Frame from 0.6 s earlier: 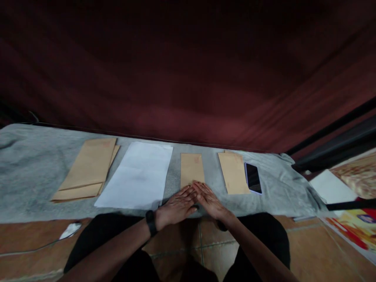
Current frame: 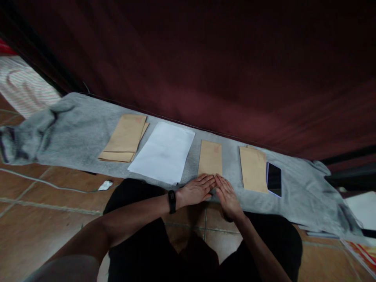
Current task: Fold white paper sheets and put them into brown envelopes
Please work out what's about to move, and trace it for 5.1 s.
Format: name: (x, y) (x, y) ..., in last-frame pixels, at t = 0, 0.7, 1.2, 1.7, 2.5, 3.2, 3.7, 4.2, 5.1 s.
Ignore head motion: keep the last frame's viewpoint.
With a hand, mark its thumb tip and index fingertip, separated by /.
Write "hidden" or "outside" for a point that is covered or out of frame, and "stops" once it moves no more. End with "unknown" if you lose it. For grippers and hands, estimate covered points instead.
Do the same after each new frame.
brown envelope: (210, 163) (211, 163) (211, 161) (212, 161) (212, 161) (228, 153) (217, 163) (215, 164) (215, 166)
left hand: (212, 196)/(219, 184) (213, 197)/(219, 183) (209, 188)/(217, 184) (205, 181)/(215, 177) (199, 176)/(204, 162) (209, 166)/(206, 152) (206, 175)/(206, 157) (201, 173)/(208, 164) (223, 156)/(226, 149)
right hand: (216, 191)/(216, 177) (212, 158)/(211, 149) (213, 175)/(212, 164) (218, 181)/(214, 174) (207, 189)/(207, 176) (233, 176)/(227, 172) (219, 182)/(212, 185) (209, 190)/(210, 177) (210, 190)/(212, 177)

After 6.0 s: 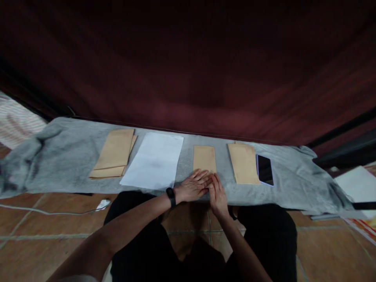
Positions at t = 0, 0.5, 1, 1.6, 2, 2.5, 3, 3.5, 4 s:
left hand: (208, 191)/(214, 180) (207, 203)/(212, 190) (207, 204)/(215, 188) (208, 204)/(213, 189) (205, 209)/(213, 192) (200, 211)/(211, 198) (198, 208)/(212, 198) (203, 196)/(211, 186) (204, 205)/(213, 187)
right hand: (212, 187)/(212, 175) (201, 176)/(197, 169) (198, 159)/(197, 151) (201, 174)/(199, 163) (207, 189)/(206, 177) (216, 185)/(217, 181) (217, 180)/(219, 180) (219, 180)/(217, 174) (206, 157)/(208, 149)

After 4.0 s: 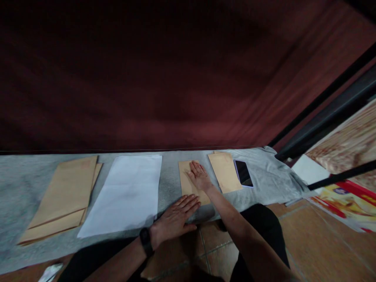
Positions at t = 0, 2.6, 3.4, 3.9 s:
left hand: (196, 229)/(202, 205) (208, 191)/(209, 181) (191, 169)/(190, 161) (181, 169)/(181, 168)
right hand: (190, 173)/(190, 164) (210, 194)/(209, 199) (203, 208)/(204, 195) (196, 208)/(203, 192)

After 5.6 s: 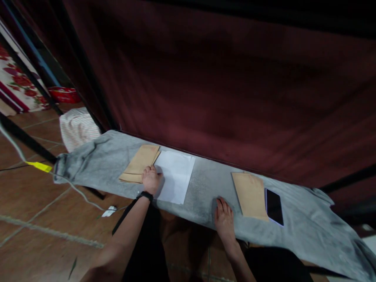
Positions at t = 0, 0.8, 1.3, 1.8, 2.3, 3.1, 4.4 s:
white paper sheet: (171, 175) (192, 177) (210, 190) (213, 190) (212, 191) (211, 191) (216, 177)
left hand: (159, 174)/(154, 169) (181, 173)/(177, 170) (199, 184)/(196, 185) (204, 194)/(205, 183) (207, 196)/(203, 183) (210, 189)/(213, 180) (204, 176)/(201, 164)
right hand: (219, 211)/(216, 200) (219, 189)/(212, 186) (235, 195)/(231, 193) (207, 199)/(207, 188) (220, 202)/(223, 191) (217, 194)/(217, 185) (235, 189)/(232, 190)

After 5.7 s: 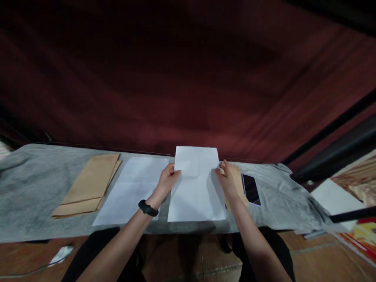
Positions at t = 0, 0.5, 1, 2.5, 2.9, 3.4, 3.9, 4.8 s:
white paper sheet: (197, 183) (188, 199) (191, 201) (193, 186) (192, 186) (191, 187) (187, 192) (189, 193)
left hand: (183, 171)/(180, 167) (176, 186)/(177, 181) (175, 190)/(176, 186) (187, 193)/(191, 181) (181, 194)/(179, 183) (186, 175)/(189, 171) (178, 189)/(175, 188) (174, 200)/(173, 185)
right hand: (217, 169)/(223, 159) (219, 235)/(206, 215) (217, 220)/(208, 210) (192, 191)/(190, 180) (198, 192)/(201, 181) (199, 193)/(203, 182) (204, 210)/(198, 194) (203, 200)/(206, 188)

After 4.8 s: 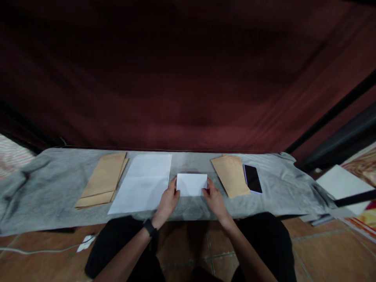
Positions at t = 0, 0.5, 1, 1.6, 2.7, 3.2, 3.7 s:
white paper sheet: (192, 185) (190, 186) (191, 186) (191, 187) (191, 186) (196, 178) (197, 185)
left hand: (177, 191)/(176, 178) (180, 192)/(184, 184) (189, 191)/(188, 179) (186, 194)/(184, 182) (187, 200)/(191, 191) (184, 179)/(170, 169) unknown
right hand: (205, 190)/(207, 179) (198, 189)/(196, 180) (196, 191)/(198, 180) (193, 198)/(193, 185) (200, 199)/(201, 187) (201, 184)/(198, 184) (197, 192)/(197, 180)

